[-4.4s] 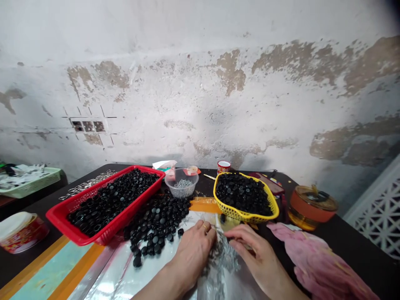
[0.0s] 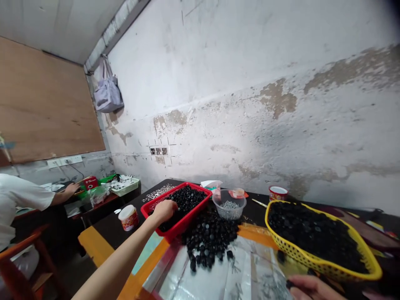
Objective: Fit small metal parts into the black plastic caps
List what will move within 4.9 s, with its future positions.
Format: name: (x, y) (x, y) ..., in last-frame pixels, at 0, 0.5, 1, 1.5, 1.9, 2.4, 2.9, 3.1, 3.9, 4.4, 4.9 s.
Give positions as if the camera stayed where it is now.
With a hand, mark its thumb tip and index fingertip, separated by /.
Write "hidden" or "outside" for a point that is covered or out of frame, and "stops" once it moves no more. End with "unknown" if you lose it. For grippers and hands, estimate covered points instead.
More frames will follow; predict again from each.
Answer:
small black plastic base piece: hidden hidden hidden (289, 288) (289, 292) (287, 296) stops
round black plastic cap: hidden hidden hidden (273, 281) (274, 282) (276, 287) (278, 291) stops
left hand: (180, 208)/(179, 205) (183, 205)/(182, 202) (255, 248)/(242, 244) (282, 296)/(278, 280) (282, 299)/(272, 279) outside/(273, 283) outside/(274, 287) outside/(275, 289) outside/(271, 281) outside/(267, 274) outside/(273, 287)

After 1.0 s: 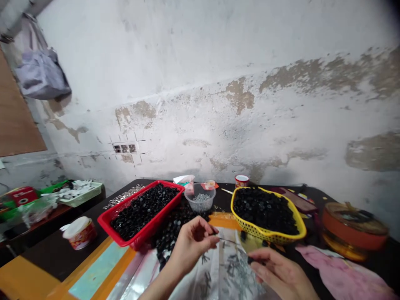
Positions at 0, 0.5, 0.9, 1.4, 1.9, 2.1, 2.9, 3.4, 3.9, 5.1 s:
small black plastic base piece: hidden (249, 265) (248, 269) (247, 273) (247, 275) (247, 276) (247, 275) (247, 274) (246, 275) (244, 277)
round black plastic cap: hidden (236, 264) (237, 265) (238, 268) (240, 271) (240, 272) (240, 270) (241, 270) (240, 271) (238, 268)
left hand: (221, 237)/(210, 235) (243, 275)/(240, 260) (243, 279)/(235, 262) (246, 284)/(236, 265) (249, 287)/(237, 268) (250, 288)/(238, 270) (246, 283)/(235, 263) (245, 281)/(232, 258) (249, 285)/(237, 269) (247, 279)/(236, 265)

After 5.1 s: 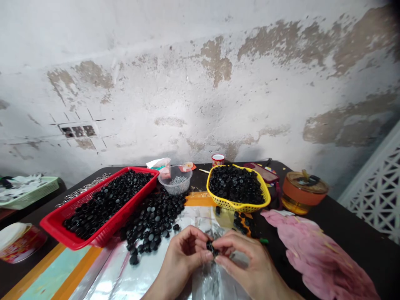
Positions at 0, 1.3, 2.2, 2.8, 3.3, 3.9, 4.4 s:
small black plastic base piece: (215, 252) (220, 241) (218, 243) (217, 249) (217, 252) (217, 246) (221, 241)
round black plastic cap: (209, 246) (191, 250) (192, 244) (188, 247) (189, 248) (187, 241) (203, 238)
left hand: (217, 255)/(207, 243) (210, 247)/(210, 253) (212, 242)/(211, 248) (215, 252)/(207, 233) (212, 253)/(208, 238) (207, 240)/(206, 232) (206, 242)/(206, 231)
right hand: (218, 257)/(214, 251) (222, 245)/(219, 243) (220, 248)/(218, 243) (219, 252)/(218, 248) (220, 255)/(217, 254) (218, 250)/(219, 245) (223, 241)/(220, 239)

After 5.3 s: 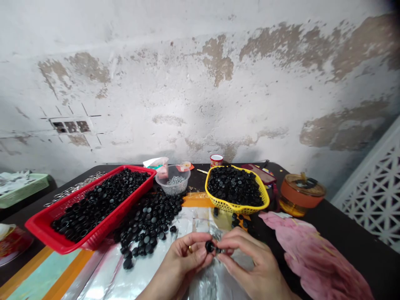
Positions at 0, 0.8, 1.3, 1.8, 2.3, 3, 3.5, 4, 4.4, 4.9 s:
round black plastic cap: (209, 246) (211, 248) (211, 248) (212, 250) (212, 251) (213, 253) stops
left hand: (210, 250)/(209, 238) (212, 252)/(208, 238) (212, 252)/(210, 243) (213, 253)/(211, 245) (213, 251)/(211, 246) (214, 255)/(210, 250) (214, 257)/(210, 252) (214, 254)/(211, 249) stops
right hand: (220, 254)/(217, 251) (218, 255)/(215, 252) (218, 253)/(218, 252) (219, 254)/(217, 253) (219, 252)/(216, 250) (219, 253)/(216, 252) (217, 254)/(218, 255) (217, 254)/(217, 256) (217, 253)/(216, 256) (216, 255)/(220, 261)

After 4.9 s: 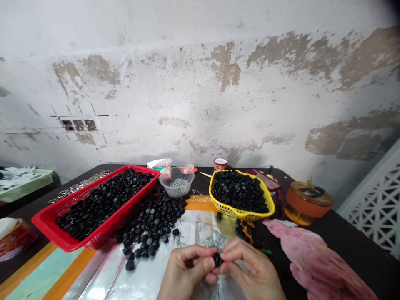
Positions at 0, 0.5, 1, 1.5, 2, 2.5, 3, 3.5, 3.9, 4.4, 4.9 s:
left hand: (217, 260)/(216, 255) (214, 259)/(217, 256) (212, 255)/(202, 248) (211, 258)/(203, 253) (211, 260)/(202, 253) (213, 256)/(206, 240) (204, 240)/(201, 235) (204, 240)/(202, 236) stops
right hand: (221, 261)/(225, 268) (221, 260)/(220, 268) (219, 262)/(207, 249) (218, 263)/(211, 261) (220, 267)/(213, 263) (225, 271)/(214, 266) (222, 266)/(215, 261) (220, 264)/(214, 260) (219, 271)/(211, 261) (219, 270)/(213, 262) (221, 265)/(216, 260)

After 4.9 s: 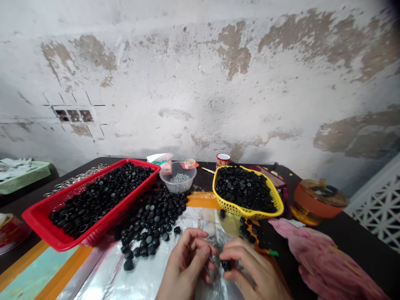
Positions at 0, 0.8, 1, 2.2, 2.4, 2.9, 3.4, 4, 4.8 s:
round black plastic cap: (226, 265) (224, 258) (225, 257) hidden hidden hidden hidden hidden hidden
small black plastic base piece: hidden hidden hidden hidden hidden hidden (229, 244) (226, 253) (226, 256)
left hand: (211, 242)/(208, 238) (212, 243)/(209, 240) (212, 243)/(209, 240) (118, 191)/(116, 187) (100, 197)/(100, 195) (203, 244)/(205, 242) (205, 245)/(211, 250) (216, 253)/(220, 260) (219, 255)/(221, 260)
right hand: (227, 269)/(221, 262) (225, 262)/(222, 257) (226, 259)/(223, 257) (243, 235)/(235, 240) (241, 238)/(235, 247) (238, 239)/(229, 242) (230, 247)/(225, 244) (226, 259)/(224, 254) (226, 261)/(224, 259)

